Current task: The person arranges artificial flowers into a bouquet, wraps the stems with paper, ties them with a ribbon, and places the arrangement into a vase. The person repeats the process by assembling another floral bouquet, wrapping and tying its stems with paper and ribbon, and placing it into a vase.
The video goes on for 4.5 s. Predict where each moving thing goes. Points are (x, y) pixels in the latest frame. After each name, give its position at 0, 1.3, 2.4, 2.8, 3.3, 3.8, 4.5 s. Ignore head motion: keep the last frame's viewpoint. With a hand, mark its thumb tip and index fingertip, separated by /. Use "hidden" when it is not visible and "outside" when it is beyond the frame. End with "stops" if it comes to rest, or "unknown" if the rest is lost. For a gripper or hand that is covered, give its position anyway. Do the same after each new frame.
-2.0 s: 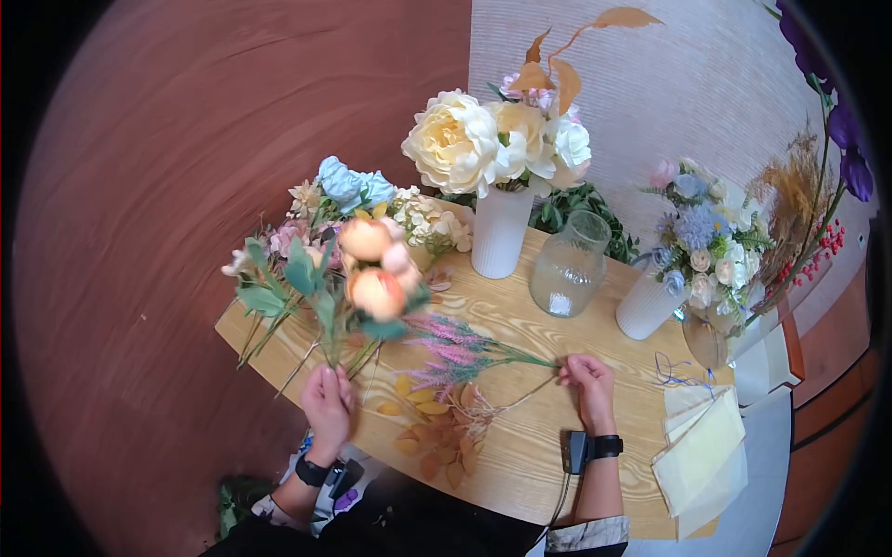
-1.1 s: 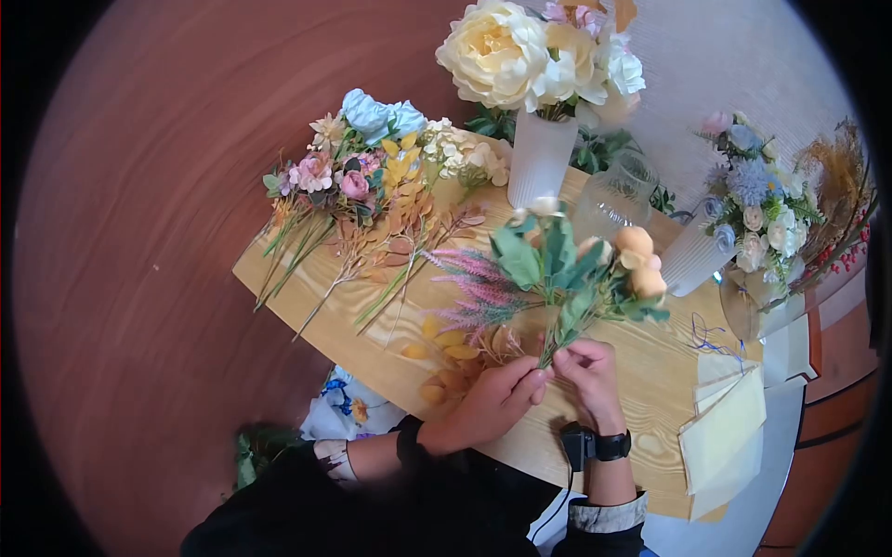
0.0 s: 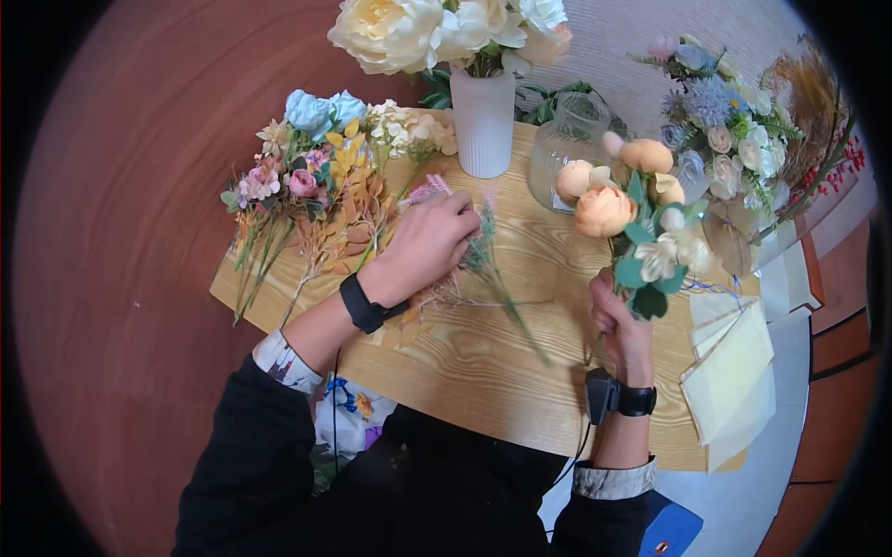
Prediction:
peach flower bunch with green leaves: (634, 223) (622, 276) (640, 303) (632, 302) (644, 296) stops
pink lavender sprig: (471, 237) (469, 257) stops
pink and purple rose bunch: (279, 188) (275, 189) (239, 190) (213, 182) (402, 309) (526, 314) (552, 395)
small orange leaf sprig: (425, 295) (406, 305) stops
blue ribbon: hidden hidden hidden hidden (359, 199) (448, 301) (415, 259)
left hand: (461, 235)/(468, 229) (277, 244)/(268, 236) (235, 238)/(232, 243) (220, 231)/(219, 236) (406, 373)/(409, 363) (454, 345)/(468, 336) (517, 459)/(537, 416)
right hand: (598, 287)/(604, 278) (606, 330)/(612, 327) (628, 376)/(645, 381) (619, 372)/(642, 356) (465, 408)/(460, 380) (565, 376)/(545, 355) (556, 469)/(558, 438)

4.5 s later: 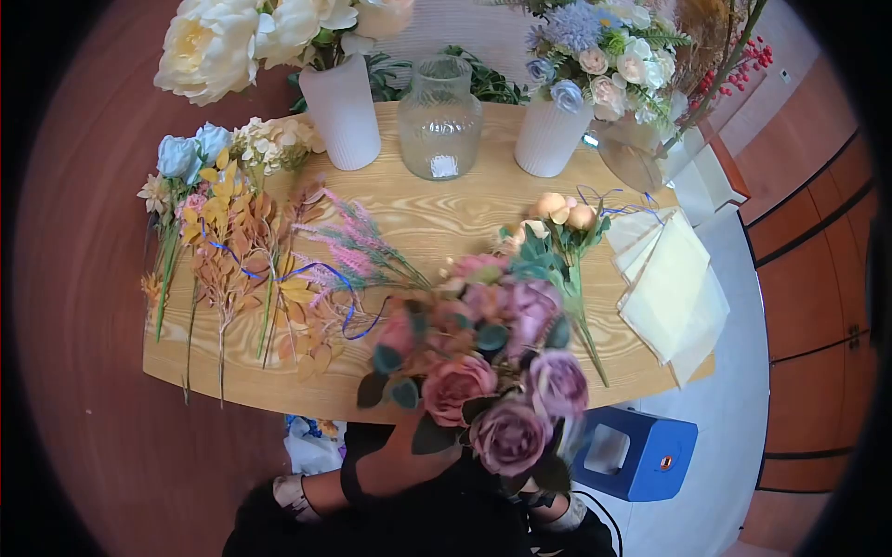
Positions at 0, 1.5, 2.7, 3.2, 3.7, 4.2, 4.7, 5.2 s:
peach flower bunch with green leaves: (560, 237) (441, 250) (276, 214) stops
pink and purple rose bunch: (481, 369) (636, 355) (613, 326) (604, 338) (600, 336) (609, 328) stops
large yellow-orange leaf branch: (227, 230) (227, 230) (222, 240) (219, 235) (218, 240) (214, 240) (121, 223) (166, 270)
blue ribbon: (314, 272) (314, 272) (314, 272) (314, 272) (314, 272) (314, 272) (246, 270) (256, 292)
left hand: (474, 440)/(477, 392) (399, 376)/(414, 369) (212, 315)/(207, 314) (220, 319)/(216, 317) (219, 318)/(217, 315) (197, 324)/(198, 326) (143, 334)/(142, 327) (132, 341)/(127, 319)
right hand: (518, 437)/(508, 406) (594, 385)/(576, 393) (578, 365)/(560, 373) (553, 369)/(553, 397) (552, 371)/(549, 393) (561, 364)/(559, 388) (566, 361)/(543, 361) (559, 360)/(558, 391)

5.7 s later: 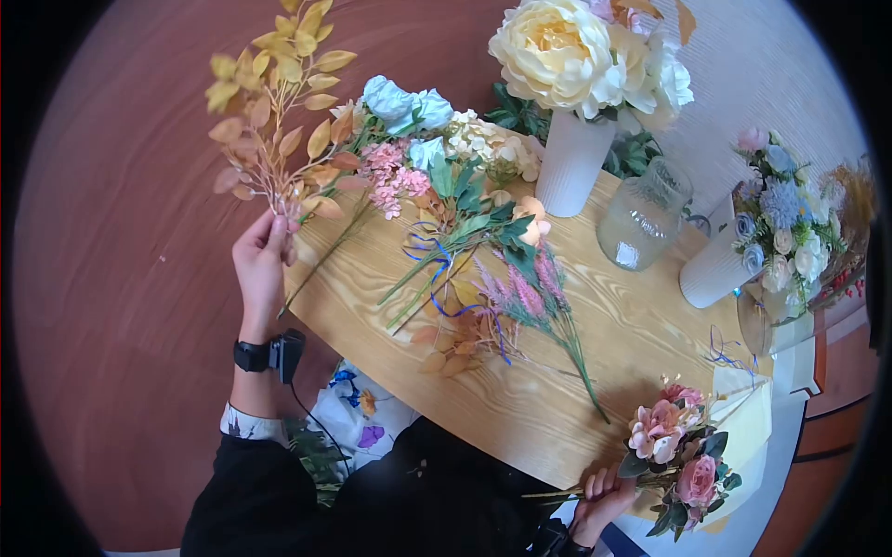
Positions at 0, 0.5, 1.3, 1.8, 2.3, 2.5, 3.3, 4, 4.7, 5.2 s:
pink and purple rose bunch: (679, 453) (702, 420) (690, 420) (684, 452) (686, 418) (689, 409) (662, 418) (665, 444) (630, 465) (638, 466)
large yellow-orange leaf branch: (282, 118) (421, 240) (683, 244) (550, 156) (672, 295) (607, 170) hidden (715, 204) (747, 271) (795, 278)
left hand: (281, 218)/(291, 207) (466, 386)/(466, 388) (620, 428)/(625, 430) (568, 348)/(574, 329) (583, 395)/(585, 384) (595, 354)/(593, 325) (848, 347)/(841, 295) (709, 410)/(704, 408) (723, 437)/(736, 394) (767, 419)/(753, 366)
right hand: (633, 464)/(620, 485) (658, 433)/(637, 457) (624, 444)/(620, 411) (630, 444)/(639, 431) (613, 441)/(654, 419) (634, 436)/(673, 415) (628, 455)/(667, 432) (618, 449)/(656, 420) (607, 498)/(645, 470) (624, 481)/(660, 450)

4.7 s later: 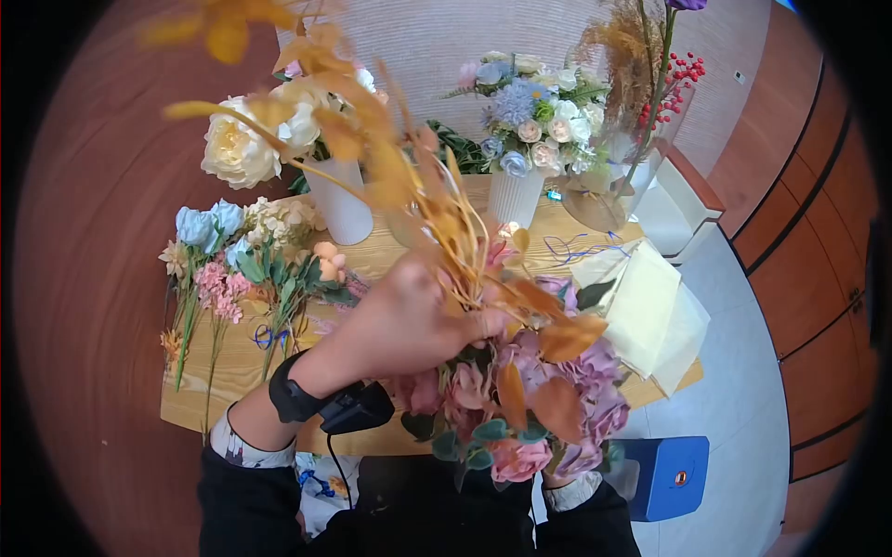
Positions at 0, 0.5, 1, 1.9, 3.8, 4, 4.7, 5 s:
pink and purple rose bunch: (516, 390) (523, 386) (536, 377) (555, 331) (548, 331) (541, 328) (532, 322) (603, 346)
large yellow-orange leaf branch: (411, 188) (447, 159) (461, 206) (628, 165) (557, 227) (534, 212) (105, 247) (119, 307)
left hand: (504, 315)/(497, 276) (506, 273)/(486, 245) (471, 294)/(473, 236) (359, 235)/(355, 203) (468, 381)/(474, 351) (403, 314)/(376, 257) unknown
right hand: (518, 428)/(533, 385) (521, 405)/(533, 362) (508, 414)/(518, 371) (489, 373)/(496, 325) (493, 381)/(497, 359) (510, 386)/(512, 365) (549, 366)/(537, 362) (585, 383)/(569, 389)

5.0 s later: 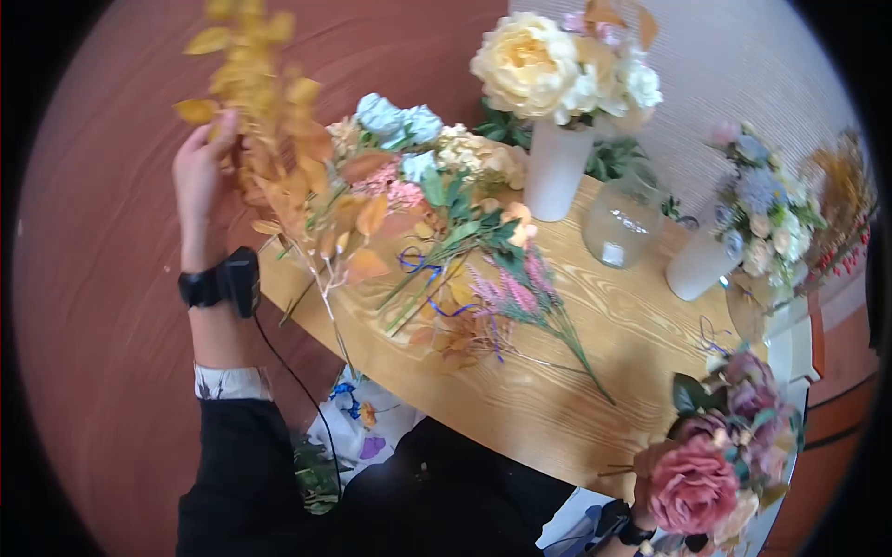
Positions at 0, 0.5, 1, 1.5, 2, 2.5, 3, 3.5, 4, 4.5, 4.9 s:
peach flower bunch with green leaves: (477, 223) (477, 223) (468, 222) (456, 183) (443, 209) (412, 205) stops
pink lavender sprig: (524, 292) (524, 292) (524, 292) (524, 292) (524, 292) (524, 292) (522, 283) (525, 225) (516, 362) (723, 316) (724, 331)
pink and purple rose bunch: (718, 453) (728, 440) (748, 427) (748, 427) (736, 430) (715, 413) (683, 429) (678, 426) (741, 365) (747, 387) (681, 380)
large yellow-orange leaf branch: (286, 153) (399, 175) stops
blue ribbon: (432, 278) (432, 278) (432, 278) (419, 282) (427, 298) (414, 305) stops
left hand: (225, 115)/(237, 114) (345, 157)/(333, 138) (412, 284)/(405, 275) (390, 266)/(399, 260) (383, 303)/(387, 292) (499, 357)/(508, 351) (597, 357)/(575, 352) (565, 318)/(563, 294) (557, 455)/(547, 456) (678, 422)/(677, 414) (640, 416)/(648, 411)
right hand: (687, 476)/(670, 472) (698, 440)/(679, 461) (700, 432)/(676, 457) (698, 430)/(675, 454) (682, 429)/(668, 453) (672, 455)/(682, 429) (644, 460)/(654, 439) (642, 460)/(661, 438) (676, 384)/(699, 392) (684, 417)/(666, 397) (654, 407)/(645, 403)

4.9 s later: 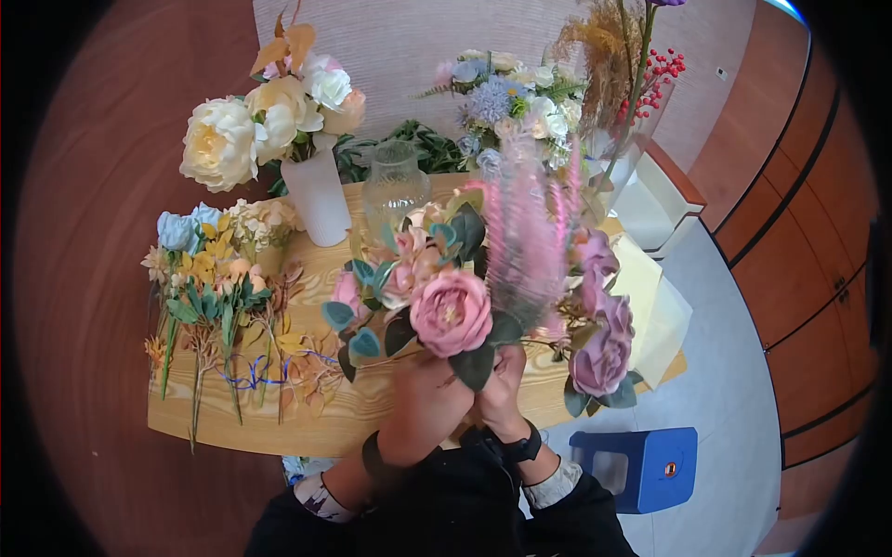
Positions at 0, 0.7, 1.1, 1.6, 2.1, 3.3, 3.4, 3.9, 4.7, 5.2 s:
peach flower bunch with green leaves: (223, 297) (223, 297) (223, 297) (223, 297) (223, 297) (223, 301) (221, 301) (221, 297) (88, 296) (376, 323)
pink lavender sprig: (527, 237) (468, 281) (466, 301) (515, 280) (557, 167) (549, 207) (552, 201) (550, 205) (539, 209) (516, 199)
pink and purple rose bunch: (488, 306) (468, 328) (464, 340) (479, 345) (513, 269) (510, 282) (516, 278) (515, 276) (510, 277) (556, 284)
left hand: (474, 359)/(477, 350) (433, 373)/(440, 351) (439, 386)/(439, 352) (401, 402)/(403, 362) (453, 379)/(454, 355) (233, 370)/(223, 361) (227, 363)/(220, 359) (221, 344)/(223, 351) (130, 311)/(122, 299) (398, 402)/(410, 393)
right hand: (470, 346)/(463, 346) (471, 374)/(476, 357) (491, 366)/(488, 355) (525, 406)/(515, 403) (447, 346)/(447, 359) (445, 358)/(470, 368) (449, 357)/(474, 366) (459, 351)/(466, 355) (460, 348)/(475, 369) (499, 358)/(458, 327)

